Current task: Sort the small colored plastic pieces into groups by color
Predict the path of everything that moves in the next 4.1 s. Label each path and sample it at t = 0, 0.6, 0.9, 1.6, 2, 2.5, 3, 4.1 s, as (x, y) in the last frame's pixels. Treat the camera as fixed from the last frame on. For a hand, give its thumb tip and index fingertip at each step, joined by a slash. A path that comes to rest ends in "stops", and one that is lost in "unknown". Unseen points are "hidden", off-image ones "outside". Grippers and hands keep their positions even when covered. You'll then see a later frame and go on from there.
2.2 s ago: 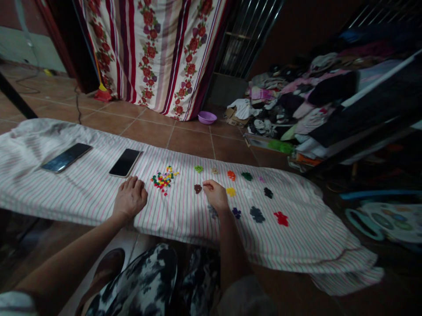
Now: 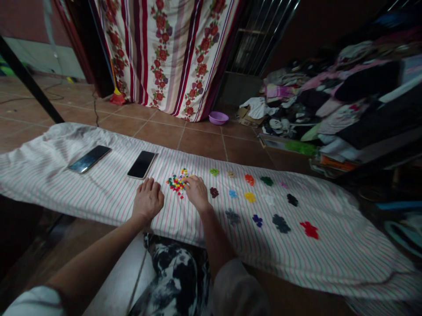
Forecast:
small brown plastic piece: hidden (183, 181) (183, 180) (212, 181) (219, 188) (217, 192) (216, 191) hidden
right hand: (187, 184)/(182, 182) (187, 184)/(184, 182) (186, 184)/(181, 182) (216, 183)/(210, 182) (223, 194)/(217, 189) (222, 198)/(214, 192) (219, 196)/(215, 190) (186, 185)/(180, 185)

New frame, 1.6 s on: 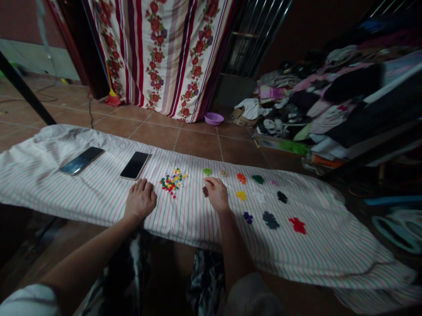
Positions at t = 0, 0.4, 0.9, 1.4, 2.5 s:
small brown plastic piece: (204, 180) (211, 187) (209, 191) (209, 190) hidden
right hand: (208, 182)/(203, 181) (215, 193)/(209, 188) (214, 196)/(207, 191) (211, 195)/(207, 189) (179, 185)/(173, 185)

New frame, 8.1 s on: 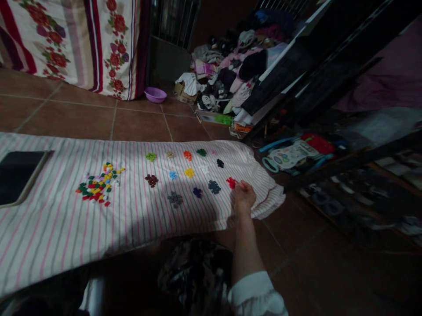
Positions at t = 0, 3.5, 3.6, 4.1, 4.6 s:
right hand: (236, 183)/(240, 183) (111, 180)/(96, 179) (110, 181)/(95, 183) (104, 185)/(97, 186) (102, 183)/(98, 185)

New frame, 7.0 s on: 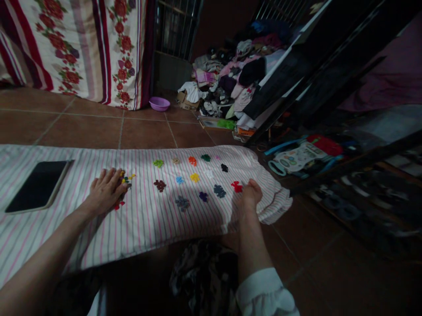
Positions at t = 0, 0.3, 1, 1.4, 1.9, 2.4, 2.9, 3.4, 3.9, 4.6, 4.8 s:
small yellow plastic piece: hidden hidden hidden hidden hidden hidden (137, 189) (137, 190) (150, 176) (201, 176) (201, 176)
left hand: (124, 184)/(122, 172) (120, 175)/(121, 166) (118, 191)/(131, 186) (112, 200)/(124, 183) (124, 206)/(119, 184) (122, 190)/(120, 172) (123, 190)/(122, 173) (131, 205)/(125, 182) (143, 200)/(140, 183) (135, 193)/(140, 187) (137, 194)/(140, 186)

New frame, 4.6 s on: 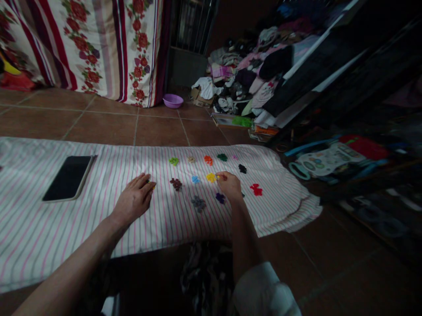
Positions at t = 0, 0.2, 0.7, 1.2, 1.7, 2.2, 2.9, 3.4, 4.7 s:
small yellow plastic piece: hidden hidden hidden hidden (151, 186) (151, 184) (171, 171) (213, 175) (211, 174)
left hand: (151, 191)/(156, 185) (153, 192)/(155, 184) (145, 204)/(139, 178) (138, 199)/(135, 181) (134, 214)/(131, 184) (130, 200)/(129, 183) (138, 196)/(141, 180) (137, 194)/(144, 181) (127, 188)/(128, 189)
right hand: (221, 178)/(216, 176) (220, 179)/(214, 175) (216, 173)/(212, 169) (160, 182)/(154, 183) (156, 187)/(151, 187) (156, 185)/(150, 184) (175, 175)/(170, 174) (215, 176)/(212, 174) (213, 173)/(211, 171)

